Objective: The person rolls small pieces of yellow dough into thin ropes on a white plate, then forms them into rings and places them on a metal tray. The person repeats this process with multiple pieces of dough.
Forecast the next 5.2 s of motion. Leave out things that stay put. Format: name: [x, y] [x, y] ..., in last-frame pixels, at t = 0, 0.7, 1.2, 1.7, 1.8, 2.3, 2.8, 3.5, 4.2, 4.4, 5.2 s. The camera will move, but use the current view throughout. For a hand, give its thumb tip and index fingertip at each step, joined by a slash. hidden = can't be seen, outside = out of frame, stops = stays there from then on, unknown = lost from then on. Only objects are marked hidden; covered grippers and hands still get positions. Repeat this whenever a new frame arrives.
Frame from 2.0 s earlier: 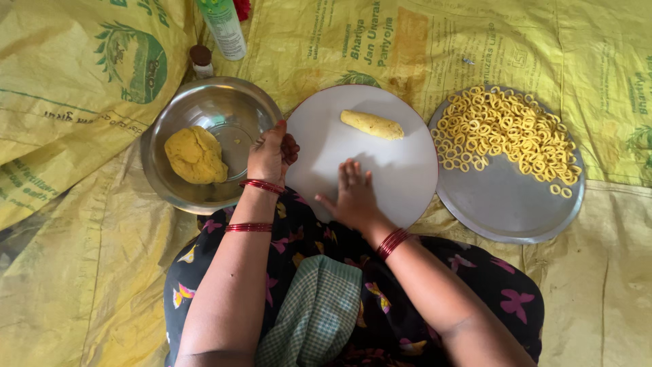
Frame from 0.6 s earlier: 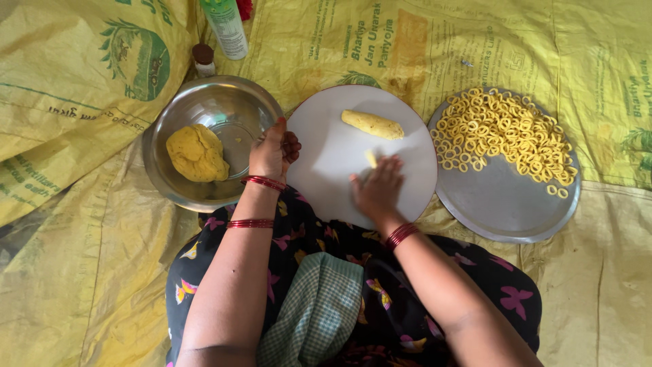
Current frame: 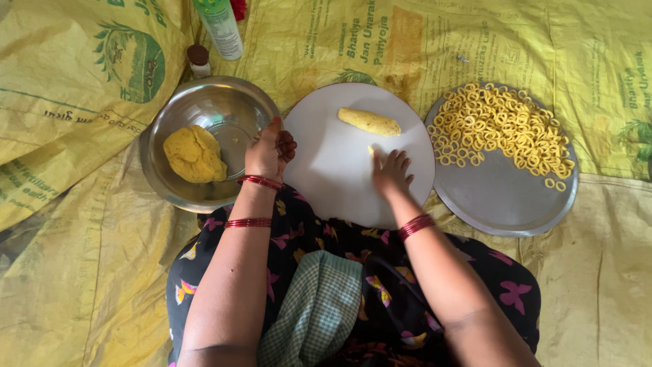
thin yellow dough rope: [375, 160] [379, 165] [377, 166] [356, 178] [357, 179] [360, 173] [349, 180] [356, 171] [355, 169] [379, 164] [376, 163]
left hand: [275, 118]/[282, 132] [280, 122]/[289, 124] [280, 122]/[290, 125] [282, 123]/[291, 125] [282, 123]/[292, 126] [285, 125]/[292, 126] [286, 125]/[292, 126] [288, 125]/[294, 126] [295, 129]/[293, 133] [293, 129]/[281, 138] [293, 129]/[280, 138]
right hand: [375, 153]/[397, 149] [368, 175]/[396, 156] [363, 179]/[392, 158] [337, 206]/[356, 177] [343, 190]/[366, 161] [345, 179]/[373, 155] [323, 207]/[348, 178] [331, 187]/[351, 159] [331, 190]/[349, 161] [367, 168]/[393, 146] [353, 180]/[382, 156]

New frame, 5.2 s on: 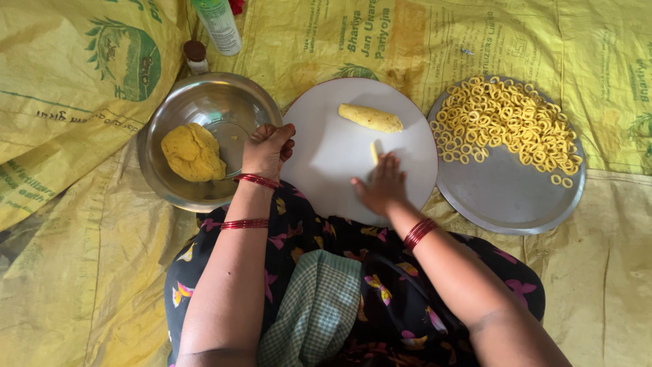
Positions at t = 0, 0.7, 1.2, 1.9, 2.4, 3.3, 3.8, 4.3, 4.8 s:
thin yellow dough rope: [377, 160] [383, 163] [360, 175] [385, 161] [388, 163] [369, 171] [366, 172] [354, 176] [371, 167]
right hand: [353, 178]/[384, 153] [394, 165]/[414, 150] [331, 216]/[355, 182] [372, 181]/[402, 165] [375, 188]/[406, 169] [344, 211]/[365, 177] [346, 218]/[359, 179] [332, 211]/[349, 172] [353, 178]/[376, 147]

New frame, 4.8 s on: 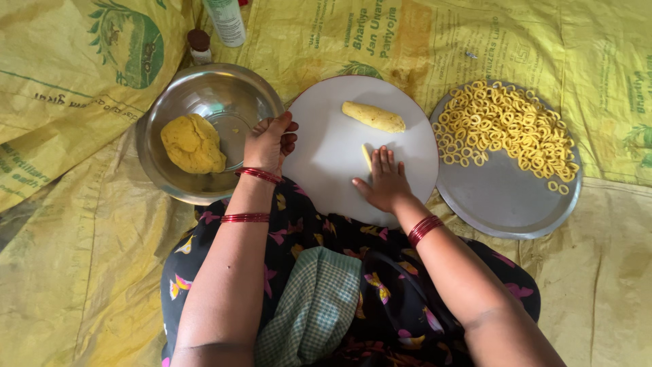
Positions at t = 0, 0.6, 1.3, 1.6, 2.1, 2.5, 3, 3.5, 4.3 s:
thin yellow dough rope: [372, 168] [374, 167] [369, 167] [370, 166] [373, 165] [375, 164] [363, 166] [347, 174] [351, 173]
right hand: [354, 178]/[377, 148] [355, 174]/[379, 145] [346, 169]/[370, 140] [318, 190]/[337, 155] [318, 186]/[338, 149] [352, 165]/[380, 136] [339, 173]/[361, 144] [316, 209]/[335, 170] [324, 216]/[342, 176]

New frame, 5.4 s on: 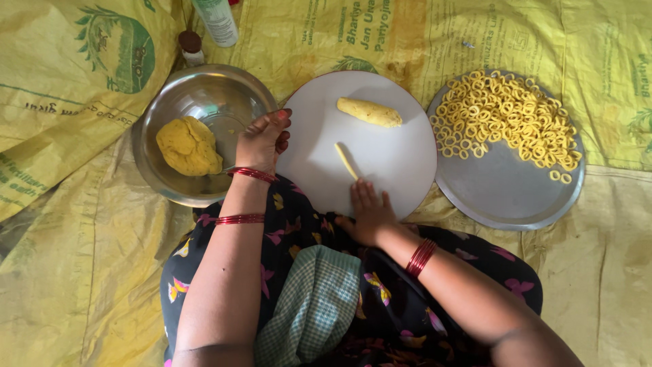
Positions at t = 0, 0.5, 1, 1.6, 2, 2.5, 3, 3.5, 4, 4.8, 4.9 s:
thin yellow dough rope: [352, 171] [382, 157] [368, 162] [367, 165] [382, 151] [367, 162] [365, 165] [378, 155] [368, 165] [376, 162] [378, 160]
left hand: [281, 115]/[288, 117] [263, 105]/[262, 118] [260, 101]/[255, 125] [265, 106]/[262, 123] [266, 107]/[261, 124] [264, 106]/[260, 123] [245, 98]/[254, 129] [242, 101]/[256, 120] [254, 106]/[261, 106] [252, 110]/[259, 107] [250, 111]/[256, 107]
right hand: [337, 218]/[354, 182] [406, 179]/[436, 153] [346, 212]/[377, 182] [346, 209]/[376, 184] [368, 168]/[400, 151] [341, 192]/[370, 170] [336, 197]/[366, 174] [355, 162]/[386, 140] [331, 175]/[362, 152] [340, 148]/[376, 137] [341, 148]/[377, 136]

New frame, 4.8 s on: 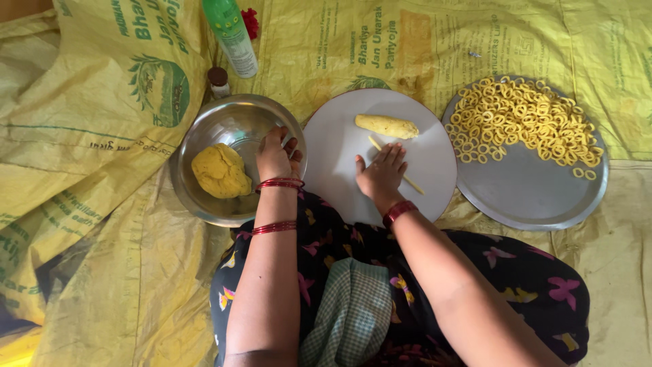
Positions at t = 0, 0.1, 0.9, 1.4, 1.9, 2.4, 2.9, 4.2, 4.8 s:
thin yellow dough rope: [394, 166] [396, 164] [378, 176] [383, 170] [383, 170] [371, 179] [362, 189] [377, 170] [373, 172]
left hand: [276, 129]/[281, 125] [273, 129]/[279, 125] [255, 127]/[273, 138] [273, 124]/[279, 119] [272, 124]/[276, 123] [267, 122]/[277, 124] [258, 125]/[276, 136] [278, 120]/[276, 120] [254, 128]/[268, 140]
right hand: [358, 156]/[392, 143] [359, 157]/[393, 141] [330, 180]/[363, 160] [334, 161]/[365, 140] [333, 152]/[366, 135] [317, 168]/[346, 146] [302, 192]/[327, 169] [335, 167]/[366, 149] [336, 192]/[368, 175]

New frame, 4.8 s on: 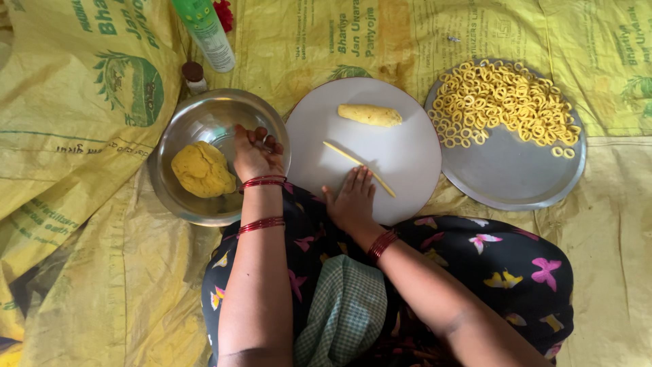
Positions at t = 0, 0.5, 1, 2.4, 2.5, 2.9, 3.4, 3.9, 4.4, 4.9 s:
thin yellow dough rope: [363, 166] [367, 163] [373, 152] [365, 162] [365, 161] [375, 156] [374, 157] [374, 163] [380, 152] [366, 166]
left hand: [236, 127]/[252, 139] [247, 125]/[261, 136] [245, 128]/[258, 138] [245, 130]/[256, 141] [244, 129]/[257, 141] [245, 131]/[258, 142] [251, 130]/[262, 144] [252, 131]/[264, 144] [251, 131]/[264, 143] [259, 130]/[270, 141]
right hand: [325, 188]/[358, 169] [337, 181]/[364, 158] [359, 168]/[390, 150] [352, 210]/[377, 185] [359, 202]/[386, 179] [365, 198]/[390, 172] [367, 188]/[393, 166] [356, 204]/[379, 179] [364, 183]/[386, 161] [371, 174]/[380, 165]

